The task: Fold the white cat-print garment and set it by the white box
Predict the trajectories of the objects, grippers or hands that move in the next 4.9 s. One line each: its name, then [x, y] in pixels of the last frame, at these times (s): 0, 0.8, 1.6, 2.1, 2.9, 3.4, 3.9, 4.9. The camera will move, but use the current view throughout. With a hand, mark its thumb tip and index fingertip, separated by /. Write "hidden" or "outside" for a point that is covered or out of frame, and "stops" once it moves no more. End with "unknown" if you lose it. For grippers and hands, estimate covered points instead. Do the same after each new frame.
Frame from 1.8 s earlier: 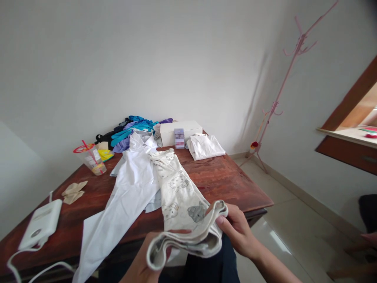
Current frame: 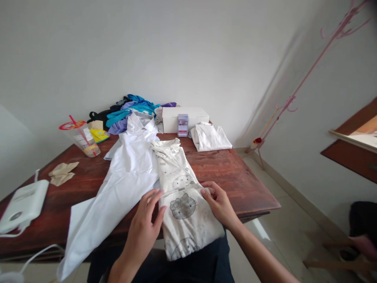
white cat-print garment: [184, 204] [185, 202] [183, 207] [182, 208] [185, 202] [185, 185] stops
left hand: [163, 207]/[164, 193] [167, 223]/[180, 204] unknown
right hand: [202, 190]/[201, 189] [214, 195]/[203, 186] [204, 206]/[199, 210] [202, 200]/[204, 187] [204, 218]/[196, 194] [199, 172]/[198, 173] [198, 167]/[198, 160] unknown

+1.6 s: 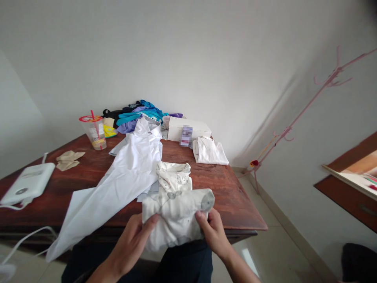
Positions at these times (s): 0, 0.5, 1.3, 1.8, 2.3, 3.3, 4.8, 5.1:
white cat-print garment: [176, 209] [175, 211] [178, 206] [181, 190] [180, 186] [180, 189] [172, 201] [164, 211]
right hand: [196, 211]/[191, 215] [195, 206]/[198, 195] [194, 225]/[189, 201] [195, 180]/[194, 181] [195, 176]/[195, 169] unknown

